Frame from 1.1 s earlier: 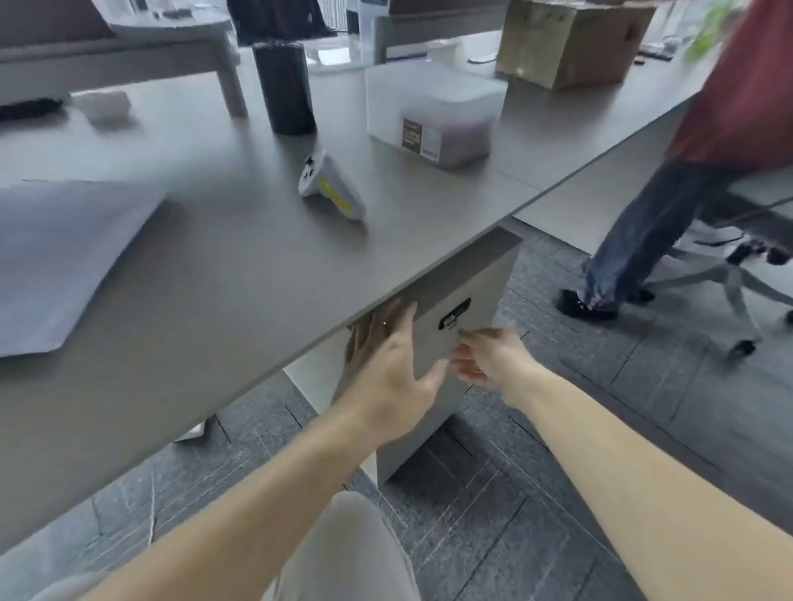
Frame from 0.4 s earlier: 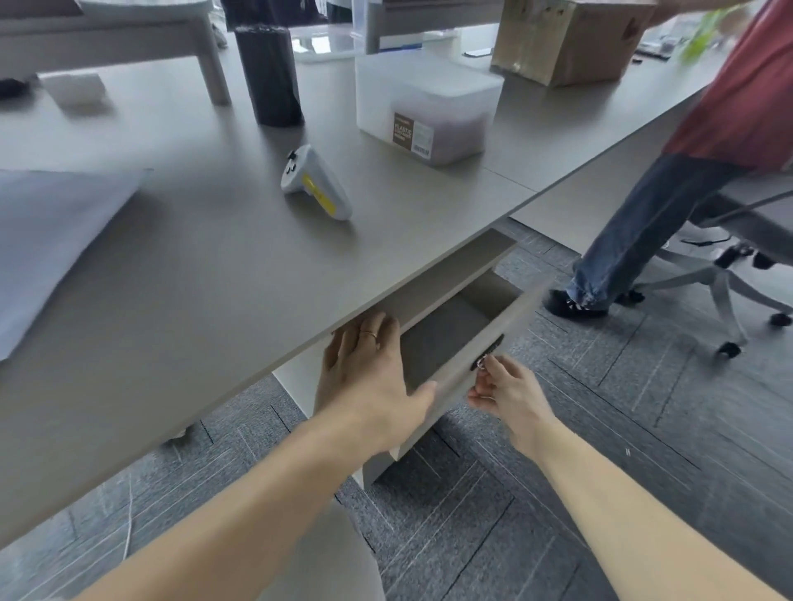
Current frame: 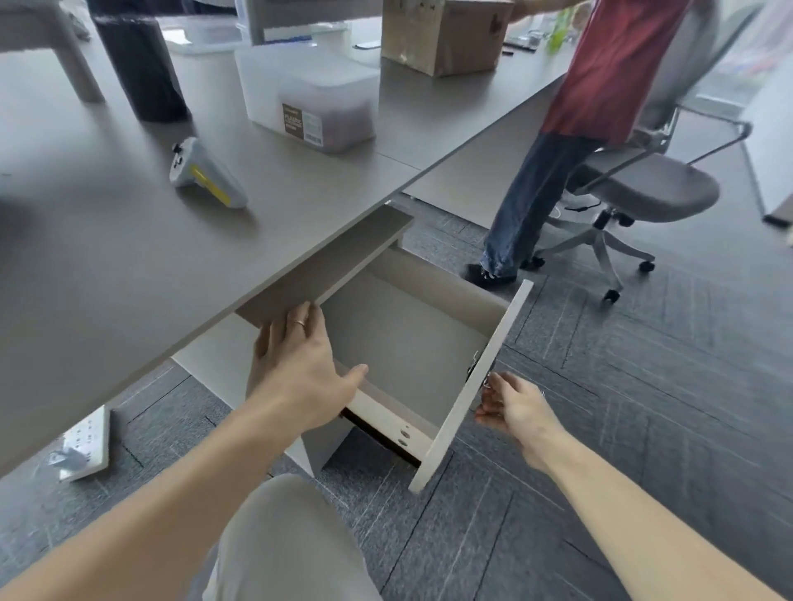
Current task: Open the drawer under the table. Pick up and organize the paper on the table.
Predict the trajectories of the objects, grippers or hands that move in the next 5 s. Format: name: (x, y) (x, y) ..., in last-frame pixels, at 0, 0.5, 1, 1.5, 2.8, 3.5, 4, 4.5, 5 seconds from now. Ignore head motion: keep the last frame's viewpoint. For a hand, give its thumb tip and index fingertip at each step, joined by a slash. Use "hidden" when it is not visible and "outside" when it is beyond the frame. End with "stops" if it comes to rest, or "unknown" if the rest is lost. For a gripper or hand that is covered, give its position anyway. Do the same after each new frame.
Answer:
grey cabinet drawer: (415, 353) (425, 361) (402, 375) stops
left hand: (366, 358)/(310, 299) (369, 357)/(312, 295) (81, 186)/(28, 112) outside unknown
right hand: (490, 376)/(479, 390) (515, 392)/(498, 407) (328, 175)/(339, 171) outside unknown

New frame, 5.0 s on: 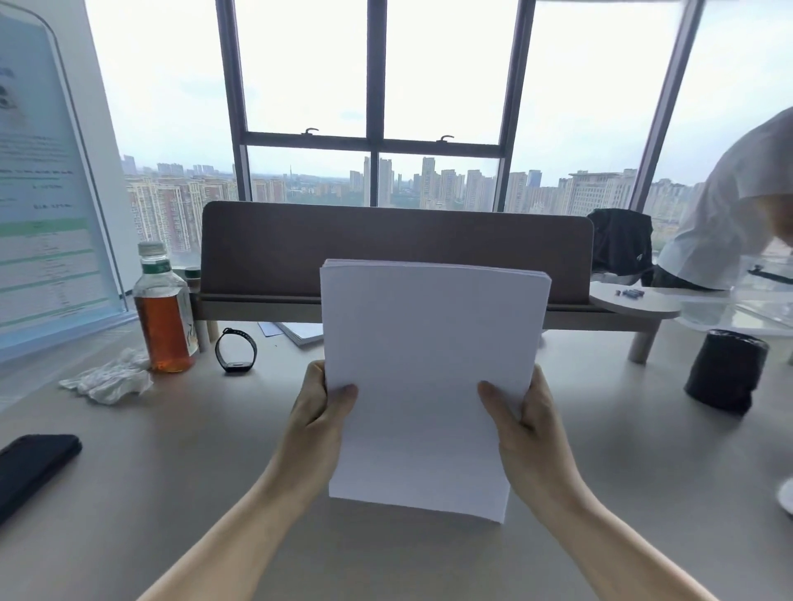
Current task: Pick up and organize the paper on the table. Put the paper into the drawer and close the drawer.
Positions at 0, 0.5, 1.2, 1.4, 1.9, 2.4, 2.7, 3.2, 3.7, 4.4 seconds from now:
stack of white paper: (429, 387) (428, 385) (742, 413) outside hidden hidden outside outside outside outside
left hand: (351, 389)/(355, 374) (344, 418)/(356, 401) (595, 433)/(614, 434) outside outside outside outside outside outside outside
right hand: (487, 387)/(485, 362) (487, 419)/(483, 388) outside outside unknown

